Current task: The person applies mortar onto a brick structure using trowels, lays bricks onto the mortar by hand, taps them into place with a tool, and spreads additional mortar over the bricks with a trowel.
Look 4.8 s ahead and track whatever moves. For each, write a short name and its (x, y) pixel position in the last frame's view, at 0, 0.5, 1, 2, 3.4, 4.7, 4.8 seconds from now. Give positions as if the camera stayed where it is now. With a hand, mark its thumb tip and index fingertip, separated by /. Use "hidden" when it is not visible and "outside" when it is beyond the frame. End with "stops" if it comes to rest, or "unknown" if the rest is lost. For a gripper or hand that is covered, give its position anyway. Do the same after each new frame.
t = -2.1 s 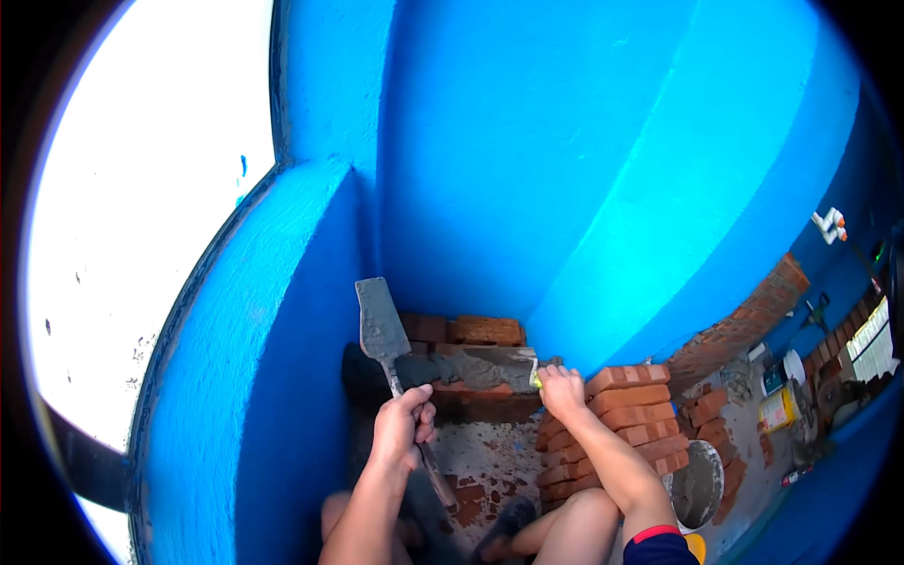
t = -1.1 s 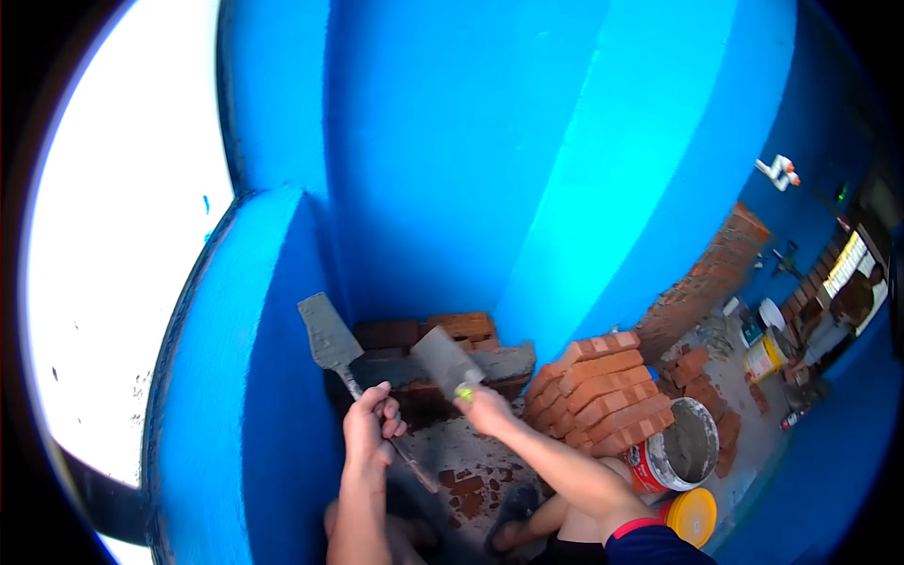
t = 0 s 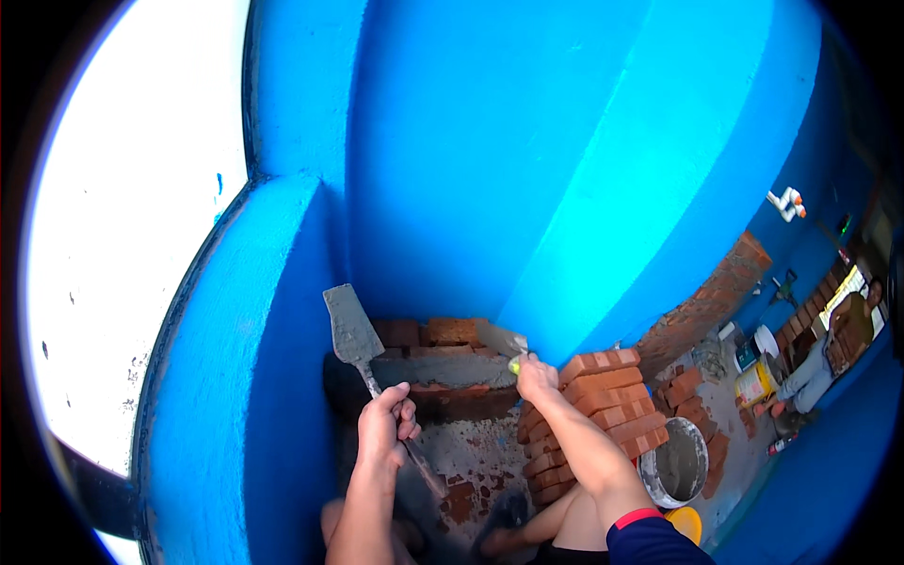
long-handled brick trowel: (360, 357) (353, 353) (360, 352) (368, 350) (307, 368) (347, 366) (351, 364)
trowel with yellow-green handle: (508, 345) (494, 360) (434, 377) (546, 361) (374, 388) (549, 376) (532, 381)
left hand: (401, 384)/(395, 408) (391, 382)/(389, 403) (399, 380)/(392, 402) (409, 379)/(403, 401) (350, 397)/(349, 424) (387, 396)/(384, 423) (389, 395)/(385, 422)
right hand: (523, 373)/(523, 363) (506, 390)/(505, 387) (437, 415)/(441, 401) (542, 403)/(549, 391) (367, 420)/(372, 411) (527, 422)/(543, 408) (519, 430)/(533, 415)

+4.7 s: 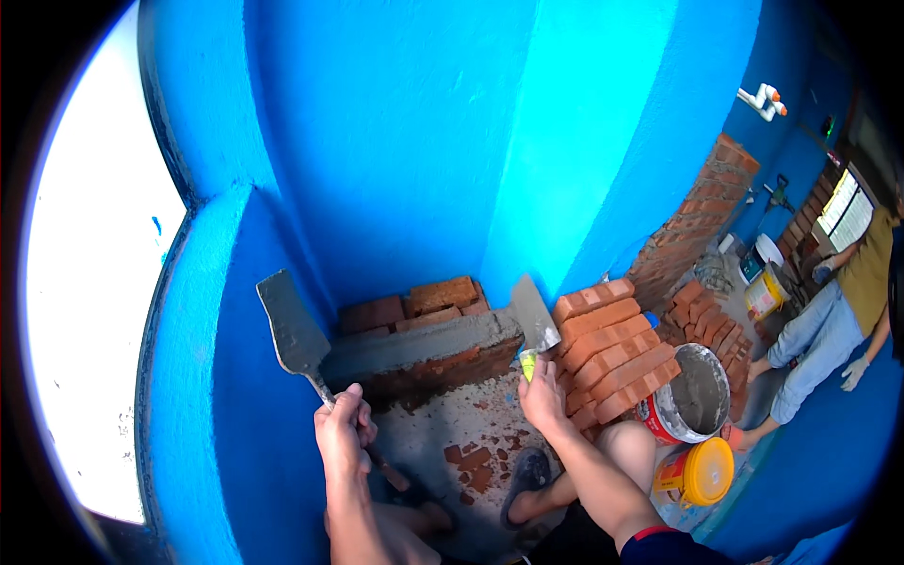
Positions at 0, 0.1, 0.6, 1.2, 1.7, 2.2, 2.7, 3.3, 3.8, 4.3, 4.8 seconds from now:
long-handled brick trowel: (307, 366) (309, 363) (318, 361) (322, 355) (331, 356) (329, 371) (336, 376) (351, 375) (335, 370) (336, 360) (347, 360)
trowel with yellow-green handle: (537, 325) (520, 334) (536, 322) (536, 312) (505, 327) (514, 387) (534, 364) (491, 377) (431, 387) (513, 361) (519, 377)
left hand: (354, 386)/(355, 416) (356, 385)/(356, 415) (363, 383)/(362, 412) (368, 379)/(369, 407) (374, 380)/(375, 409) (372, 395)/(373, 426) (379, 398)/(382, 425) (393, 397)/(394, 425) (377, 394)/(383, 420) (381, 386)/(379, 416) (391, 388)/(387, 416)
right hand: (523, 378)/(537, 361) (517, 388)/(529, 369) (533, 367)/(538, 353) (524, 344)/(534, 331) (497, 377)/(511, 357) (470, 430)/(482, 421) (490, 384)/(511, 376) (440, 400)/(449, 391) (403, 441)/(401, 423) (470, 395)/(491, 386) (477, 410)/(499, 405)

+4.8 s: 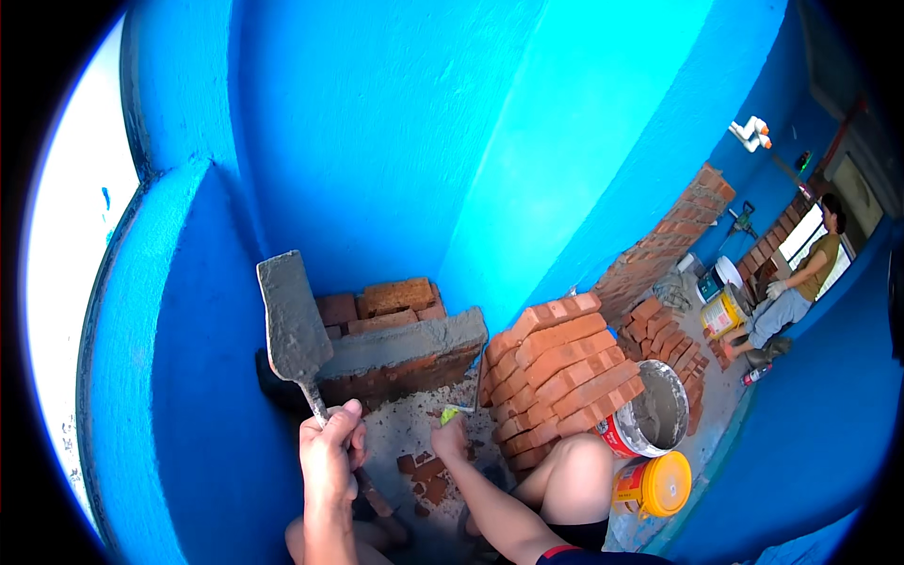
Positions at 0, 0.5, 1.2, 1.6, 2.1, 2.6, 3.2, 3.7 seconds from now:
long-handled brick trowel: (304, 370) (296, 366) (236, 395) (205, 435) (237, 398) (276, 388) (281, 378) (275, 378)
trowel with yellow-green handle: (477, 387) (461, 392) (407, 413) (333, 430) (346, 409) (442, 372) (467, 338) (458, 307)
left hand: (352, 404)/(349, 436) (344, 399)/(340, 431) (287, 419)/(291, 455) (266, 441)/(280, 477) (297, 408)/(303, 446) (332, 405)/(338, 444) (333, 400)/(338, 437) (328, 400)/(330, 436)
right hand: (433, 420)/(455, 415) (417, 413)/(427, 411) (378, 464)/(381, 457) (381, 449)/(373, 444) (386, 426)/(377, 418) (469, 393)/(466, 390) (455, 358)/(452, 358) (444, 317)/(439, 319)

